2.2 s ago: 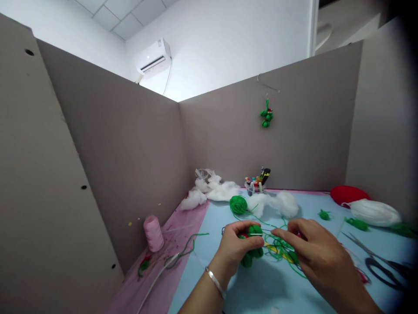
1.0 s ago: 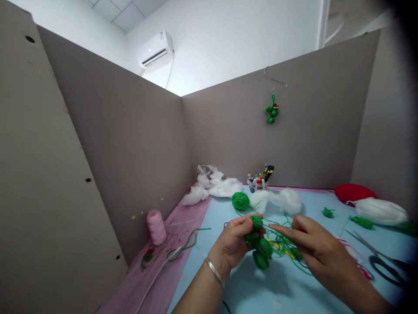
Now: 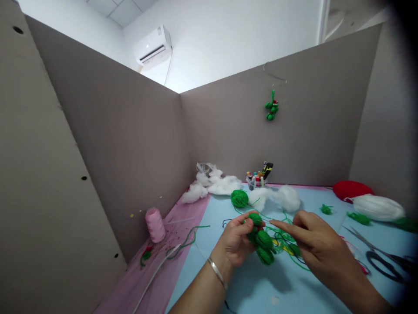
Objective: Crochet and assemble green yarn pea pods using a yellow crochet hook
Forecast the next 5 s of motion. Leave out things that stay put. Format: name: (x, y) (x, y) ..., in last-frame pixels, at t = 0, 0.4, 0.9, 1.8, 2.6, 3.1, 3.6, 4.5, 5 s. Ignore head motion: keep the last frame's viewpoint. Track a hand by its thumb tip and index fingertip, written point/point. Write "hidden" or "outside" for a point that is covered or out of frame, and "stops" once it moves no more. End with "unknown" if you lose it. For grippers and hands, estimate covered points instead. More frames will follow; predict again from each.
green crocheted pea pod cluster: (261, 238) (258, 237) (262, 236) (257, 232) (255, 233) (252, 230) (252, 230) (258, 236) (258, 236)
metal needle with black thread: (266, 220) (267, 218) (267, 220) (270, 221) (288, 214) (305, 209) (307, 211) (269, 226) (273, 223)
left hand: (255, 221)/(256, 214) (244, 210)/(252, 218) (254, 224)/(252, 213) (259, 222)/(252, 214) (261, 223)/(251, 213) (258, 222)/(248, 212) (258, 222)/(248, 211) stops
right hand: (293, 232)/(269, 223) (284, 228)/(270, 222) (289, 230)/(272, 224) (294, 230)/(275, 223) (285, 220)/(283, 223) (291, 218)/(291, 217) (293, 217)/(292, 217) (279, 231)/(274, 233) (287, 226)/(281, 227)

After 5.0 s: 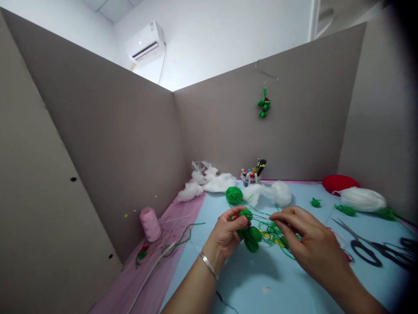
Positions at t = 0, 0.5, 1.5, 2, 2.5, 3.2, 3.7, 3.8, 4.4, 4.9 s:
green crocheted pea pod cluster: (250, 230) (249, 231) (244, 226) (243, 223) (242, 221) (242, 219) (246, 215) (246, 215) (258, 210) (255, 208)
left hand: (250, 220)/(245, 210) (248, 217)/(244, 210) (252, 216)/(242, 209) (251, 217)/(241, 208) (248, 218)/(241, 209) (246, 215)/(238, 208) (254, 221)/(238, 204) (248, 213)/(237, 205) (259, 220)/(257, 210) (253, 215)/(251, 207)
right hand: (277, 220)/(271, 221) (289, 225)/(270, 220) (277, 224)/(265, 224) (281, 224)/(264, 221) (273, 227)/(262, 227) (272, 227)/(260, 229) (270, 225)/(259, 223) (271, 225)/(259, 221) (267, 227)/(258, 223) (266, 228)/(255, 221)

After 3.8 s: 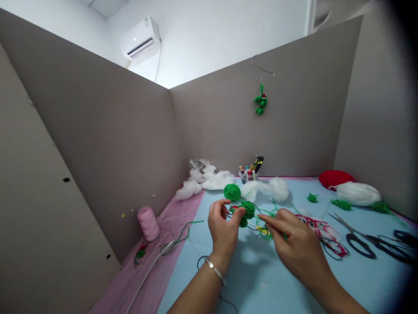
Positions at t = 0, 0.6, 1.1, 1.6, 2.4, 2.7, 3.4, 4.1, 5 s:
green crocheted pea pod cluster: (244, 212) (254, 207) (252, 205) (250, 205) (251, 205) (254, 208) (245, 202) (244, 205) hidden
metal needle with black thread: (256, 215) (256, 217) (253, 215) (250, 216) (253, 216) (255, 222) (247, 214) (246, 218) hidden
left hand: (246, 210)/(235, 203) (256, 216)/(254, 207) (250, 211)/(248, 203) (246, 208)/(246, 202) (246, 209)/(249, 205) (250, 213)/(253, 208) (233, 201)/(244, 205) (234, 203)/(248, 210) unknown
right hand: (268, 222)/(256, 218) (264, 224)/(255, 220) (263, 224)/(253, 218) (263, 225)/(250, 216) (260, 225)/(251, 217) (258, 223)/(256, 221) (272, 217)/(266, 214) (264, 226)/(246, 223) unknown

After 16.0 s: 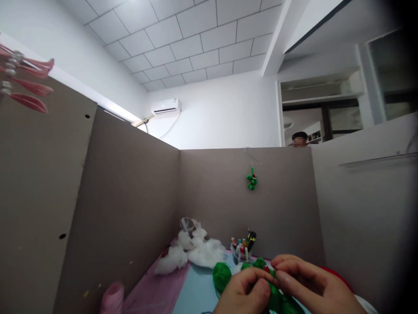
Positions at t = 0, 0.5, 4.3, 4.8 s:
green crocheted pea pod cluster: (274, 290) (275, 292) (253, 264) (243, 253)
left hand: (271, 281)/(275, 286) (269, 277)/(277, 288) (261, 287)/(246, 267) (247, 261)/(240, 258)

